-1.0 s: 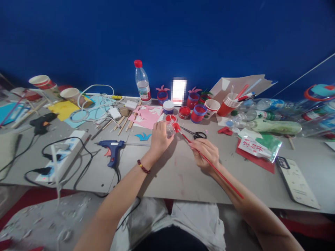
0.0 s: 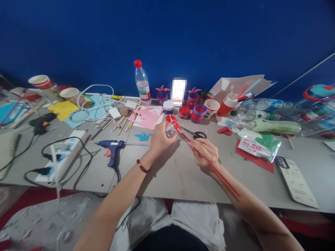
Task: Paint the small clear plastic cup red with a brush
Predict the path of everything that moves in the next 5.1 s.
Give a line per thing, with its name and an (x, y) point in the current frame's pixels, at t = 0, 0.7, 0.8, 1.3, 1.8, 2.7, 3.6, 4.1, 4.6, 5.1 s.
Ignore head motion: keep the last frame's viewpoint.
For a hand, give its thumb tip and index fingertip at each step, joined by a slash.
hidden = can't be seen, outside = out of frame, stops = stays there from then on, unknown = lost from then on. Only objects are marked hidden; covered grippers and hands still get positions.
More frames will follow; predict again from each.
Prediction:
left hand: (174, 135)/(169, 126) (174, 131)/(164, 125) (173, 131)/(163, 125) (170, 134)/(172, 125) (171, 134)/(170, 125) (170, 135)/(175, 127) (167, 132)/(169, 124) stops

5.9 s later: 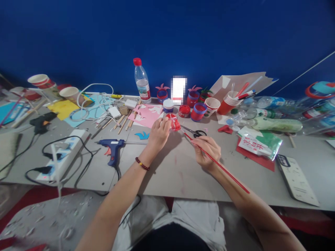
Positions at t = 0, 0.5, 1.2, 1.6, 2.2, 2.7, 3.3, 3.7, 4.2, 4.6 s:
left hand: (166, 130)/(172, 122) (172, 129)/(166, 119) (172, 130)/(173, 120) (172, 130)/(175, 122) (170, 129)/(171, 121) (173, 132)/(177, 123) (175, 132)/(177, 124) (173, 131)/(174, 122) (174, 133)/(179, 125) (174, 132)/(178, 125)

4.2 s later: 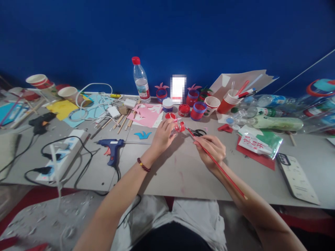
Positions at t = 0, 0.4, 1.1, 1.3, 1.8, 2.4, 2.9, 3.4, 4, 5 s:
long red paintbrush: (215, 162) (212, 162) (215, 167) (214, 165) (215, 162) (214, 161) (215, 161) (214, 160) (218, 158) (223, 158)
left hand: (174, 132)/(178, 125) (174, 132)/(178, 124) (171, 129)/(170, 120) (172, 131)/(173, 122) (174, 133)/(176, 123) (172, 131)/(171, 120) (172, 133)/(177, 126) (173, 131)/(172, 120) (170, 131)/(175, 122) (175, 133)/(175, 121)

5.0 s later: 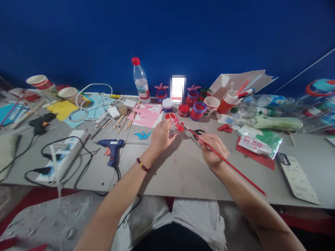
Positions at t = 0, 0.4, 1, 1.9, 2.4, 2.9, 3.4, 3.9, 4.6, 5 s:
long red paintbrush: (223, 158) (222, 158) (221, 158) (216, 158) (218, 157) (216, 158) (211, 159) (211, 159) (214, 157) (219, 158)
right hand: (200, 140)/(198, 138) (199, 141)/(196, 139) (198, 142)/(194, 141) (194, 143)/(192, 141) (196, 141)/(194, 139) (196, 140)/(195, 139) (192, 142)/(190, 141) (191, 143)/(189, 143) (193, 142)/(190, 143) (195, 141)/(191, 142)

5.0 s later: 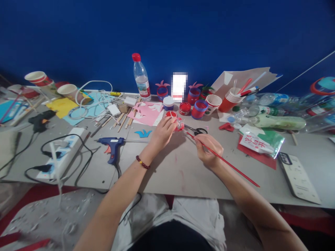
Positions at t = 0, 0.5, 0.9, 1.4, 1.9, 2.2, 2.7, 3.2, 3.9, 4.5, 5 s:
small clear plastic cup partly painted red: (178, 125) (180, 127) (177, 125) (178, 125) (179, 126) (180, 127) (178, 125) (176, 123) stops
long red paintbrush: (220, 158) (221, 157) (217, 159) (217, 155) (221, 157) (221, 158) (216, 160) (209, 157) (243, 117) (210, 91) (206, 94)
left hand: (171, 130)/(179, 124) (171, 130)/(180, 127) (171, 129)/(177, 122) (171, 129)/(179, 124) (170, 129)/(180, 126) (171, 130)/(179, 129) (171, 129)/(179, 125) (169, 127)/(176, 121) (176, 128)/(167, 114) (178, 130)/(167, 119) (180, 131)/(169, 120)
right hand: (196, 140)/(193, 141) (199, 139)/(195, 139) (194, 142)/(191, 142) (193, 141)/(190, 142) (197, 140)/(193, 140) (198, 140)/(195, 139) (194, 142)/(191, 141) (190, 144)/(186, 145) (210, 110)/(209, 110) (195, 93)/(195, 97) (194, 97)/(192, 102)

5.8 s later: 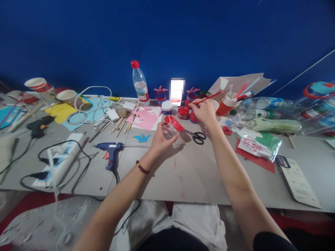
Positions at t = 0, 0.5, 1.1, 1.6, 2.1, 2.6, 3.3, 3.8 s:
long red paintbrush: (203, 100) (210, 96) (203, 101) (209, 95) (241, 101) (231, 139) (212, 152) (209, 155)
left hand: (178, 136)/(168, 124) (178, 135)/(167, 125) (177, 133)/(169, 123) (176, 132)/(167, 123) (171, 125)/(166, 123) (178, 136)/(170, 123) (174, 134)/(169, 124) (173, 132)/(167, 124)
right hand: (190, 103)/(189, 107) (194, 100)/(194, 103) (191, 103)/(189, 106) (193, 100)/(193, 104) (203, 94)/(200, 96) (206, 128)/(202, 124) (195, 139)/(188, 137) (193, 142)/(186, 140)

